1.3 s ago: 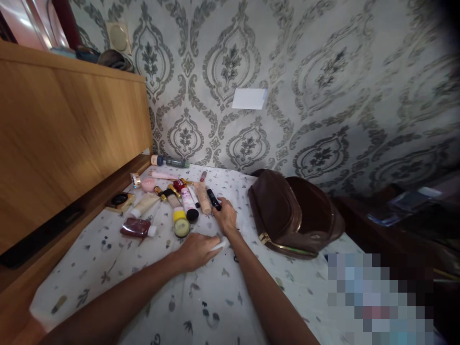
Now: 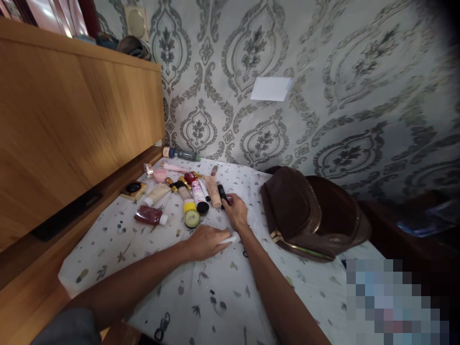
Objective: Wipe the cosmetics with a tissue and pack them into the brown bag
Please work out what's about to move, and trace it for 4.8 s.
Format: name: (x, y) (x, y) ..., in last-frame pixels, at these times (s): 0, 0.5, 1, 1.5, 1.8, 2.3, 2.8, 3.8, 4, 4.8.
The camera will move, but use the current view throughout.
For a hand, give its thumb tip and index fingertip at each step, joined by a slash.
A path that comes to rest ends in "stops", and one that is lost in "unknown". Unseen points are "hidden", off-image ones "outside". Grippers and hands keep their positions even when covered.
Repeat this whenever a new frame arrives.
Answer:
white tissue: (230, 239) (231, 240) (235, 242) (232, 238) (230, 233) (233, 235) (230, 235) (219, 213) (218, 223) (208, 223)
black cosmetic tube: (223, 195) (225, 194) (230, 193) (235, 191) (238, 191) (228, 196) (227, 200) (237, 230) (239, 232) (236, 228)
left hand: (231, 242)/(224, 243) (232, 243)/(224, 244) (238, 249)/(229, 245) (232, 240)/(231, 234) (229, 232)/(235, 226) (230, 236)/(235, 236) (226, 237)/(231, 235) (220, 223)/(224, 212) (224, 229)/(220, 222) (211, 206)/(210, 211)
right hand: (224, 199)/(226, 195) (224, 202)/(227, 200) (231, 201)/(233, 196) (237, 198)/(237, 192) (241, 196)/(239, 193) (230, 202)/(229, 198) (227, 207)/(227, 200) (248, 230)/(242, 226) (252, 229)/(245, 228) (254, 227)/(248, 223)

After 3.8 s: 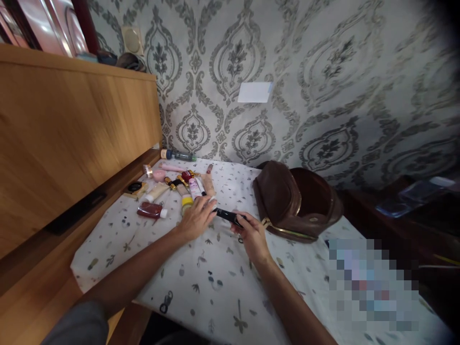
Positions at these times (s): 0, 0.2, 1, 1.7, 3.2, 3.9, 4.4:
white tissue: (212, 204) (212, 213) (202, 213) (207, 216) (210, 221) (212, 223) (214, 232)
black cosmetic tube: (228, 216) (230, 218) (227, 214) (230, 211) (235, 213) (238, 216) (242, 219)
left hand: (214, 212)/(217, 203) (217, 217)/(214, 212) (204, 197)/(205, 203) (209, 205)/(209, 204) (213, 211)/(210, 216) (217, 216)/(212, 219) (218, 225)/(212, 228)
right hand: (237, 214)/(233, 213) (240, 214)/(235, 214) (241, 212)/(237, 210) (243, 212)/(241, 208) (245, 210)/(242, 210) (241, 210)/(242, 221) (231, 219)/(229, 222)

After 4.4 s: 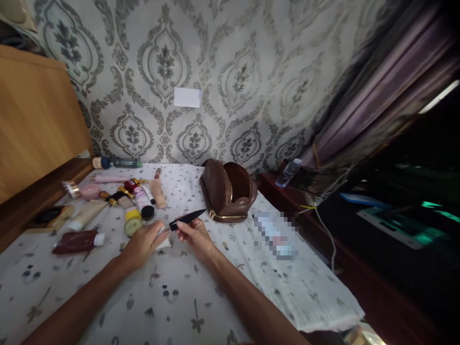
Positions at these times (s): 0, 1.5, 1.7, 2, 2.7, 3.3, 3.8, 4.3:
white tissue: (163, 241) (148, 241) (141, 240) (155, 243) (162, 236) (167, 231) (194, 245) (191, 260)
black cosmetic tube: (187, 219) (154, 235) (153, 236) (172, 232) (198, 230) (186, 221) (192, 213) (200, 228)
left hand: (166, 232)/(160, 237) (154, 217)/(155, 211) (147, 211)/(145, 219) (167, 217)/(158, 225) (197, 222)/(196, 224) (178, 200)/(169, 208) (204, 219)/(197, 216) (204, 236)/(199, 237)
right hand: (176, 222)/(176, 225) (150, 259)/(156, 258) (154, 255)/(156, 244) (191, 239)/(186, 235) (198, 234)/(193, 228) (204, 227)/(195, 220) (192, 239)/(191, 233) (205, 225)/(201, 225)

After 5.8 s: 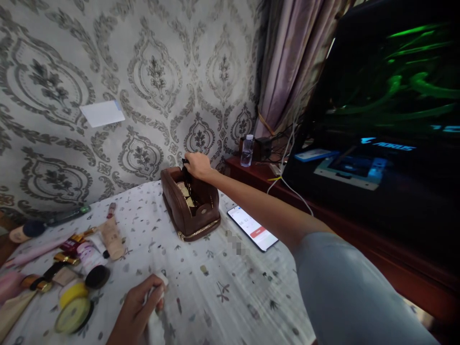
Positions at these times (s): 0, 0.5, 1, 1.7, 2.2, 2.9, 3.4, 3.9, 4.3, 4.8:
left hand: (162, 284)/(162, 299) (162, 283)/(161, 300) (162, 284)/(162, 299) (163, 285)/(162, 300) (162, 282)/(162, 298) (162, 278)/(163, 290) stops
right hand: (186, 164)/(186, 161) (186, 169)/(185, 168) (185, 169)/(185, 166) (186, 170)/(184, 167) (187, 170)/(183, 169) (191, 173)/(189, 173) (192, 175)/(190, 176) (189, 172)/(189, 175) (188, 178)/(188, 175) unknown

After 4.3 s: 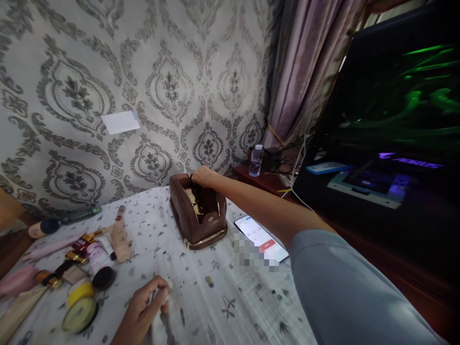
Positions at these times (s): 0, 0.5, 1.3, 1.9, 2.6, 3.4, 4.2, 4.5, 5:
white tissue: (160, 314) (160, 312) (157, 329) (156, 327) (157, 318) (154, 331) (58, 324) (68, 265) (72, 272)
left hand: (167, 287)/(167, 300) (167, 286)/(167, 300) (167, 288)/(165, 302) (167, 289)/(166, 304) (166, 288)/(165, 303) (162, 289)/(164, 291) (63, 281)/(73, 279) (66, 241)/(75, 234) (106, 217)/(104, 213)

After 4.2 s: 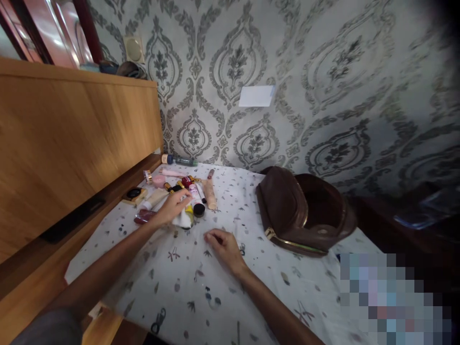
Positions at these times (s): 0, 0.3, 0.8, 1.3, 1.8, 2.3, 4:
white tissue: (183, 218) (183, 189) (191, 195) (204, 204) (208, 236) (200, 240) (220, 228)
slim cream cosmetic tube: hidden hidden hidden (222, 214) (223, 233) (216, 233) (230, 234)
left hand: (191, 197)/(191, 199) (187, 174)/(191, 173) (210, 172)/(209, 169) (220, 192)/(218, 188) (220, 215)/(216, 223) (216, 213)/(209, 224) (225, 220)/(223, 208)
right hand: (206, 235)/(204, 242) (207, 237)/(204, 244) (209, 236)/(205, 243) (232, 220)/(221, 220) (225, 243)/(220, 234) (226, 247)/(218, 233) (223, 247)/(228, 253)

